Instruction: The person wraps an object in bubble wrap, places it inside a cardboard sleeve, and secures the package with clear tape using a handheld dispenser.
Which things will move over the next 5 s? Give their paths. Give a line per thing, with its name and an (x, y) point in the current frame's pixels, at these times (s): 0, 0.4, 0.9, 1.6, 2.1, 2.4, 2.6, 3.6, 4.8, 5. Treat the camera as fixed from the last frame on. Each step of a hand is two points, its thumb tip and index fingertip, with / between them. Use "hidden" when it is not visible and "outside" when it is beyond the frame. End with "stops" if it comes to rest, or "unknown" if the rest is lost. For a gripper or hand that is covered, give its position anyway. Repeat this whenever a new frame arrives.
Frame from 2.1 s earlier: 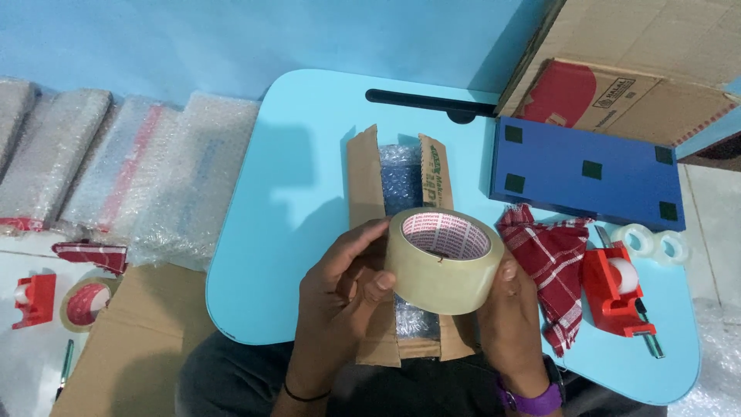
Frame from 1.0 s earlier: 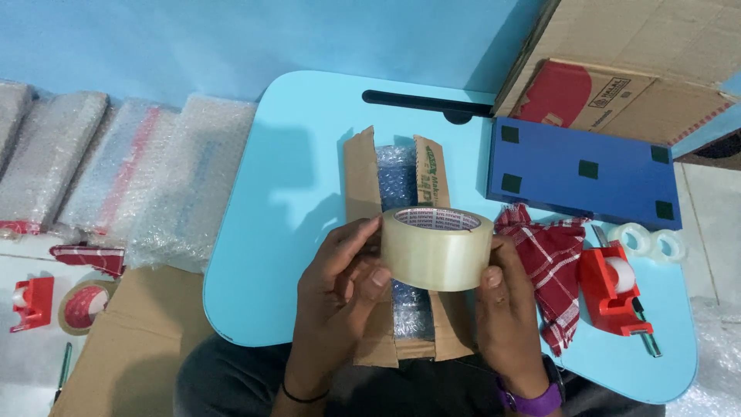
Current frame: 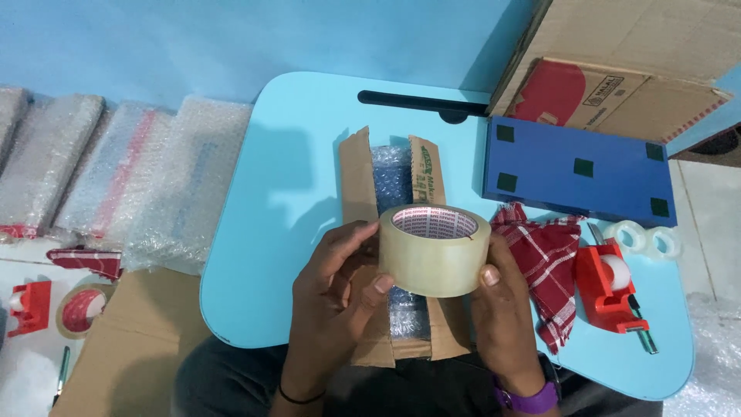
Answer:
large roll of clear packing tape: (433, 250) (431, 249) (430, 249) (434, 247) (436, 250) (431, 250) (433, 250) (429, 259) (405, 299) (408, 309)
cardboard sleeve with bubble-wrapped blue item: (399, 247) (399, 247) (399, 247) (399, 247) (399, 247) (399, 247) (399, 247) (399, 247) (359, 173) (361, 180)
left hand: (391, 284)/(377, 226) (388, 281)/(373, 226) (381, 274)/(372, 223) (388, 277)/(378, 225) (389, 282)/(394, 234) (385, 284)/(393, 238) (392, 289)/(402, 247) (410, 304)/(375, 231) (398, 358)/(334, 274) (406, 372)/(341, 286)
right hand: (485, 269)/(458, 229) (484, 268)/(459, 234) (482, 274)/(469, 233) (497, 263)/(462, 234) (481, 268)/(483, 234) (499, 254)/(468, 226) (508, 263)/(464, 223) (496, 267)/(453, 230) (422, 260)/(412, 190) (431, 255)/(435, 170)

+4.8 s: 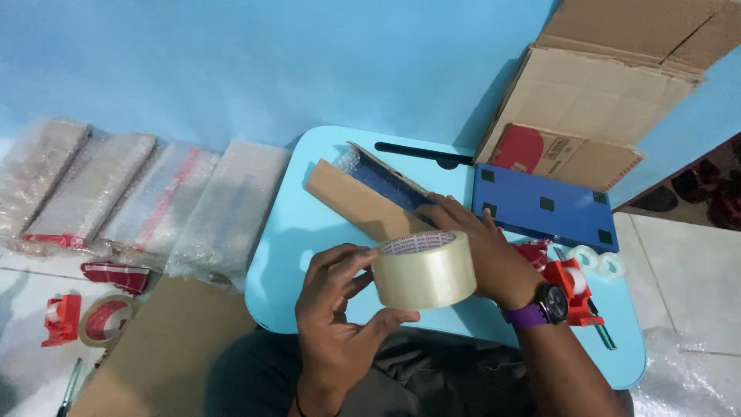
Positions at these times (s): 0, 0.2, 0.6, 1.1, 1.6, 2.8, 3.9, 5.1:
large roll of clear packing tape: (424, 270) (426, 276) (445, 297) (461, 304) (453, 313) (441, 317) (457, 314) (459, 318)
left hand: (418, 314)/(375, 251) (424, 324)/(381, 259) (446, 350)/(403, 276) (422, 315)/(420, 262) (423, 332)/(415, 282) (438, 336)/(418, 286) (446, 353)/(413, 265) (467, 380)/(407, 279)
right hand: (426, 272)/(419, 216) (435, 263)/(438, 198) (474, 334)/(477, 244) (515, 318)/(467, 252) (500, 308)/(457, 251) (478, 312)/(450, 272) (518, 296)/(466, 280) (521, 305)/(467, 272)

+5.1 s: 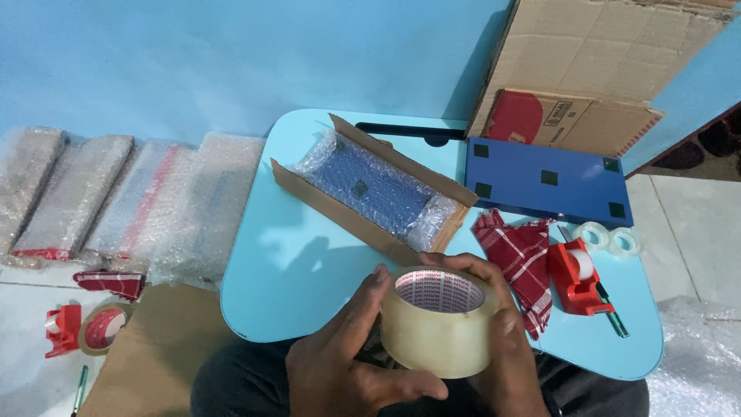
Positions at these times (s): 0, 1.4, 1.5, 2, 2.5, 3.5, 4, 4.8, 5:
large roll of clear packing tape: (439, 321) (432, 320) (432, 320) (426, 334) (427, 336) (431, 341) (424, 350) (436, 341) (437, 344)
left hand: (449, 392)/(378, 282) (439, 386)/(397, 301) (442, 385)/(396, 299) (457, 398)/(408, 313) (462, 401)/(417, 324) (457, 399)/(427, 331) (422, 383)/(413, 334) (441, 375)/(407, 316) (436, 380)/(410, 319)
right hand: (506, 307)/(452, 264) (475, 307)/(438, 258) (478, 308)/(437, 260) (480, 312)/(417, 273) (478, 315)/(414, 277) (484, 309)/(412, 286) (466, 318)/(446, 309) (501, 335)/(430, 272) (514, 328)/(475, 344)

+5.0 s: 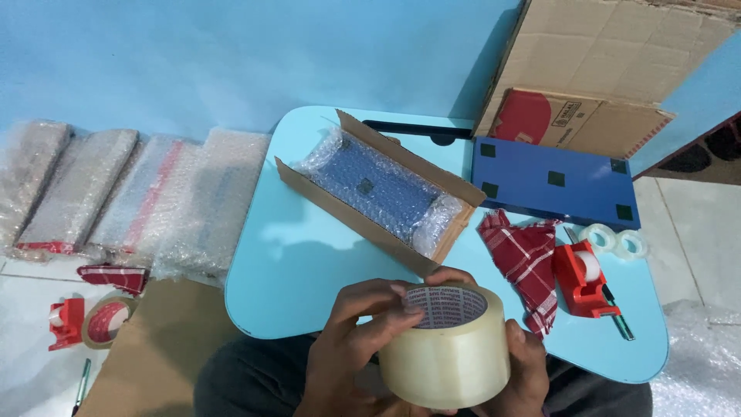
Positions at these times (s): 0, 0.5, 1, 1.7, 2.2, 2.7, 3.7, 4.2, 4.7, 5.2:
large roll of clear packing tape: (443, 344) (451, 348) (445, 350) (453, 344) (458, 341) (433, 332) (425, 348) (421, 344) (426, 342) (429, 341)
left hand: (444, 381)/(420, 319) (422, 379)/(434, 336) (443, 373)/(443, 351) (447, 378)/(425, 315) (441, 403)/(424, 323) (464, 405)/(422, 319) (448, 358)/(438, 337) (450, 378)/(431, 324) (452, 373)/(421, 317) (470, 375)/(433, 318)
right hand: (520, 330)/(480, 345) (505, 373)/(485, 353) (448, 399)/(408, 351) (522, 332)/(441, 269) (530, 322)/(501, 303) (486, 328)/(431, 259) (472, 317)/(404, 285) (471, 314)/(409, 291) (471, 309)/(416, 293) (462, 332)/(433, 277)

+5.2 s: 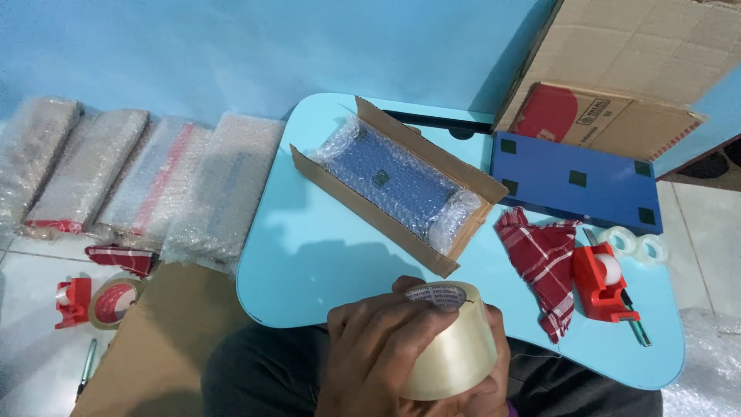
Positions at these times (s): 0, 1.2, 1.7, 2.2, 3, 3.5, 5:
large roll of clear packing tape: (443, 339) (445, 327) (444, 326) (448, 324) (449, 324) (448, 324) (441, 325)
left hand: (484, 376)/(449, 317) (432, 392)/(451, 321) (421, 385)/(448, 330) (428, 389)/(458, 310) (429, 395)/(456, 304) (426, 385)/(461, 313) (409, 370)/(446, 330)
right hand: (478, 332)/(448, 275) (481, 308)/(440, 264) (485, 308)/(437, 263) (489, 300)/(441, 262) (488, 302)/(444, 262) (485, 306)/(446, 261) (478, 309)/(441, 264)

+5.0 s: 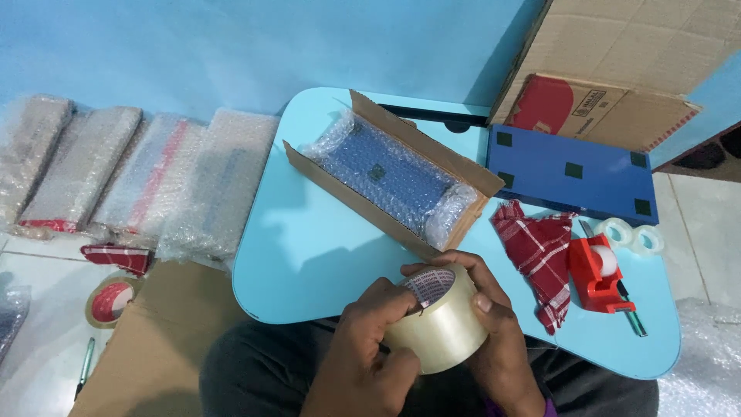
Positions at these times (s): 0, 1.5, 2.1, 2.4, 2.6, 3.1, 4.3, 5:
large roll of clear packing tape: (435, 317) (435, 320) (432, 322) (435, 322) (434, 323) (435, 325) (436, 330) (432, 332)
left hand: (404, 362)/(440, 322) (404, 365)/(435, 333) (398, 361)/(421, 314) (402, 361)/(428, 319) (395, 356)/(433, 333) (401, 364)/(429, 348) (394, 370)/(413, 365) (399, 373)/(399, 377)
right hand: (472, 301)/(436, 257) (469, 305)/(432, 259) (466, 308)/(429, 261) (470, 305)/(431, 261) (468, 306)/(431, 260) (469, 310)/(432, 263) (471, 311)/(430, 265) (464, 317)/(428, 267)

